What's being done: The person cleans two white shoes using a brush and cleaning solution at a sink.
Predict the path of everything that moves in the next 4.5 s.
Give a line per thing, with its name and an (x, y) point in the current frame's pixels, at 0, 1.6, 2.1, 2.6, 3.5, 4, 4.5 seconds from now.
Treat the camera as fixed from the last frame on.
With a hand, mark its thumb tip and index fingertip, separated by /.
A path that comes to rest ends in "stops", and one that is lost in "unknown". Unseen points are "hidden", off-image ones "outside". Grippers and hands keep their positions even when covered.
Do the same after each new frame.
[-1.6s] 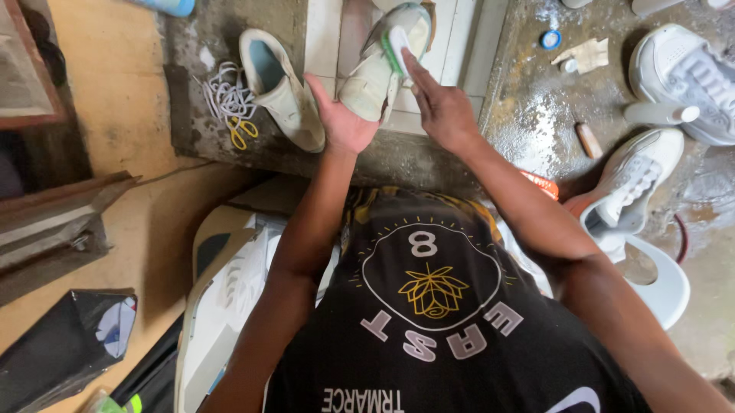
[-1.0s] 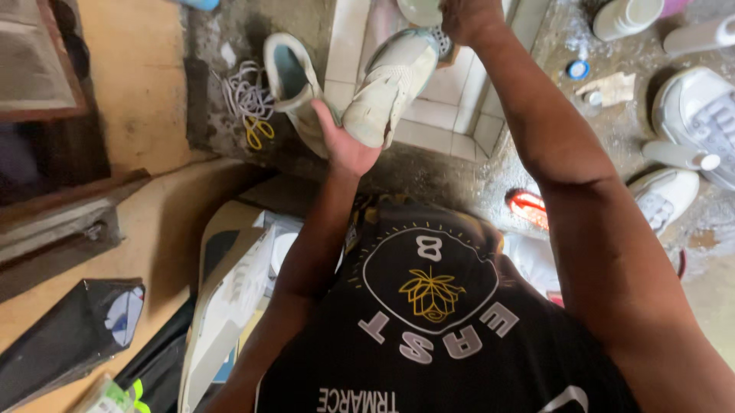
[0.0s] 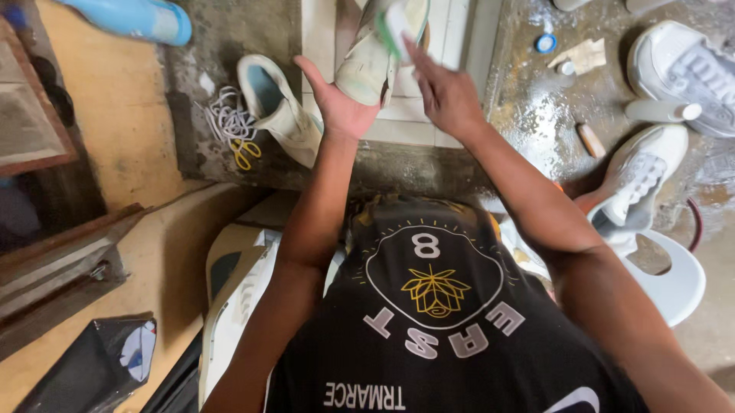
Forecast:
white sneaker with teal sole: (379, 48) (392, 44) (438, 45) (461, 51) (474, 61) (437, 76) (384, 121)
white cleaning solution bottle: (649, 5) outside hidden hidden (569, 17) hidden hidden
left hand: (299, 59)/(370, 33) (300, 76)/(383, 39) (336, 66)/(426, 45) (370, 49)/(462, 35) (395, 39)/(491, 31) (341, 87)/(424, 72) (309, 136)/(375, 118)
right hand: (414, 94)/(397, 59) outside unknown

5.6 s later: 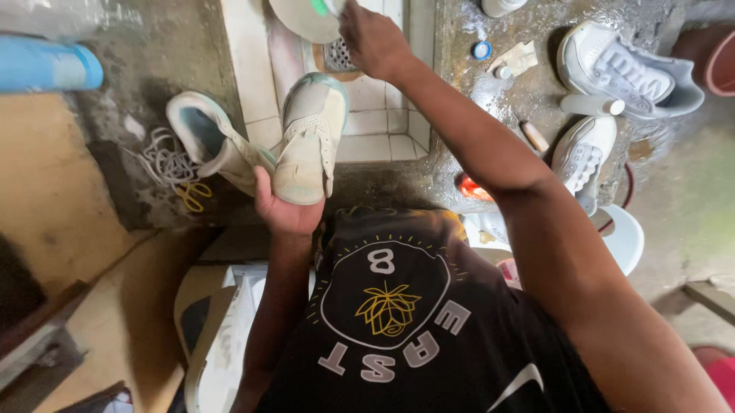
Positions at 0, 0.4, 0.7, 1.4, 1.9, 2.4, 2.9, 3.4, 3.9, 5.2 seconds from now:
white sneaker with teal sole: (310, 138) (305, 103) (301, 74) (322, 73) (302, 75) (305, 81) (323, 79) (330, 91) (332, 90) (318, 90)
green and white scrub brush: (335, 9) (334, 25) (293, 148) (323, 147) (306, 142) (319, 129) (298, 149) (331, 135) (332, 120) (316, 142)
left hand: (254, 167)/(296, 135) (233, 134)/(294, 94) (223, 108)/(290, 72) (235, 97)/(296, 69) (219, 116)/(287, 76) (223, 117)/(293, 77) (232, 109)/(303, 74) (239, 107)/(321, 80) (234, 104)/(315, 79) (229, 113)/(305, 82)
right hand: (339, 28)/(339, 12) (349, 47)/(331, 10) (347, 150)/(309, 114) (341, 141)/(313, 115) (354, 143)/(319, 109) (354, 141)/(329, 115) (349, 140)/(322, 107) (363, 144)/(334, 126) (364, 142)/(337, 107) (353, 154)/(317, 127)

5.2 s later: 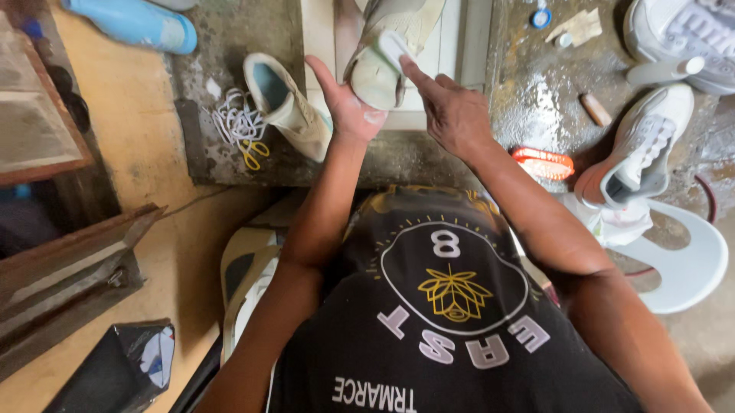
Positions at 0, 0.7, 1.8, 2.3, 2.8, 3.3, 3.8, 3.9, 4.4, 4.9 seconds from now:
white sneaker with teal sole: (393, 44) (392, 55) (398, 119) (399, 116) (402, 115) (402, 115) (396, 121) (399, 112) stops
green and white scrub brush: (400, 57) (412, 40) (406, 98) (434, 51) (416, 75) (397, 99) (411, 95) (411, 55) (407, 60) (420, 102)
left hand: (308, 59)/(381, 36) (319, 74)/(391, 66) (402, 126)/(406, 116) (402, 122)/(402, 121) (349, 110)/(415, 99) (354, 106)/(413, 95) (352, 109)/(411, 94) (353, 103)/(413, 88) (398, 98)/(419, 98) (387, 95)/(417, 98)
right hand: (419, 107)/(391, 71) (402, 114)/(428, 40) (437, 133)/(412, 100) (453, 87)/(438, 52) (419, 33)/(411, 20) (430, 145)/(407, 107) (433, 125)/(414, 93) (430, 90)/(416, 61) (435, 103)/(414, 66) (441, 149)/(423, 108)

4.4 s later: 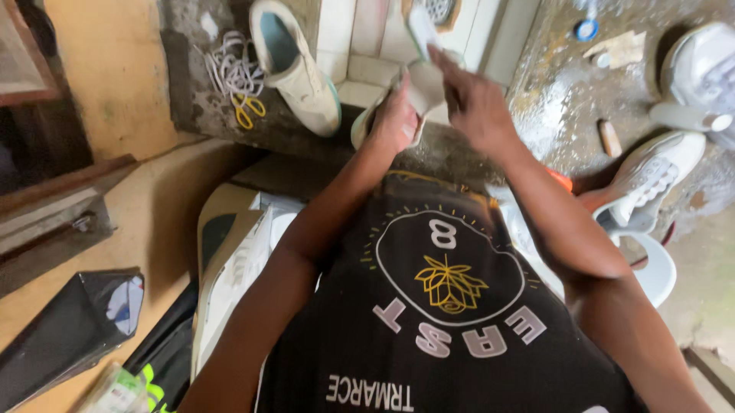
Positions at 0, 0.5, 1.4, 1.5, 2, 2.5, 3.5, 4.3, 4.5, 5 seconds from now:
white sneaker with teal sole: (408, 98) (405, 94) (406, 102) (404, 105) (396, 71) (407, 44) (380, 57) (374, 44) (380, 18) (394, 48)
green and white scrub brush: (427, 39) (434, 88) (461, 112) (463, 86) (455, 84) (436, 49) (410, 7) (445, 16) (425, 53) (366, 55)
left hand: (406, 75)/(427, 77) (395, 71)/(426, 77) (416, 95)/(422, 91) (418, 96)/(423, 92) (401, 64)/(410, 63) (402, 44)/(413, 48) (398, 63)/(401, 77) (386, 52)/(394, 52) (373, 31)/(374, 58) (401, 71)/(399, 67)
right hand: (450, 92)/(435, 48) (448, 142)/(437, 95) (471, 140)/(463, 111) (476, 132)/(468, 98) (468, 131)/(467, 94) (452, 100)/(447, 53) (451, 45)/(425, 19) (465, 71)/(460, 31) (442, 91)/(437, 54) (420, 81)/(393, 56)

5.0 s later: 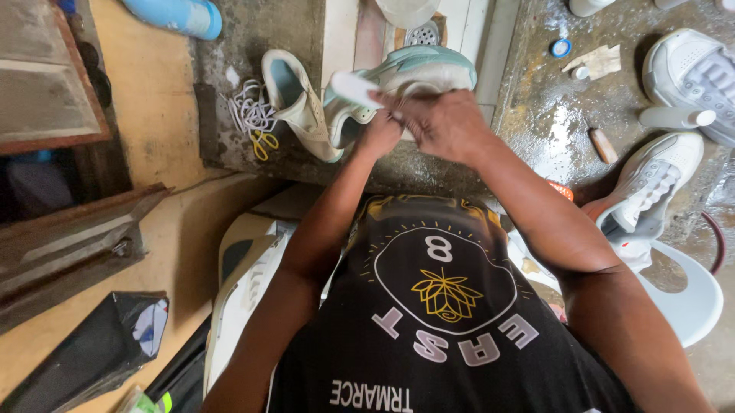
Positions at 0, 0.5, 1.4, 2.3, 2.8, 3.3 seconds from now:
white sneaker with teal sole: (396, 89) (396, 104) (410, 130) (403, 135) (363, 164) (363, 153)
green and white scrub brush: (365, 93) (437, 98) (443, 81) (446, 112) (441, 71) hidden
left hand: (402, 109)/(401, 106) (406, 118)/(410, 110) (437, 149)/(417, 148) (392, 152)/(355, 125) (348, 180)/(329, 151) (350, 151)/(332, 127)
right hand: (413, 114)/(388, 93) (465, 130)/(444, 100) (430, 111)/(434, 90) (437, 129)/(436, 124) (448, 93)/(447, 78) unknown

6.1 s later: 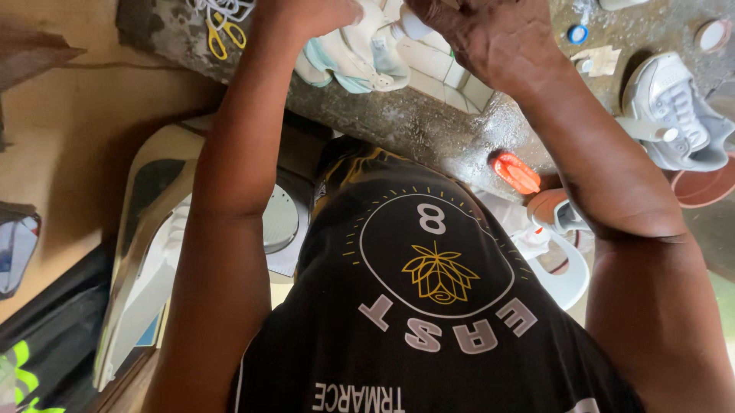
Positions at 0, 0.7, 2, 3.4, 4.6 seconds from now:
white sneaker with teal sole: hidden hidden (367, 98) (370, 92) (389, 75)
white cleaning solution bottle: (420, 21) (431, 47) (419, 117) (443, 123) hidden
right hand: (451, 18)/outside (453, 54)/(430, 41) (435, 122)/(411, 107) (449, 126)/(430, 108) (714, 19)/outside

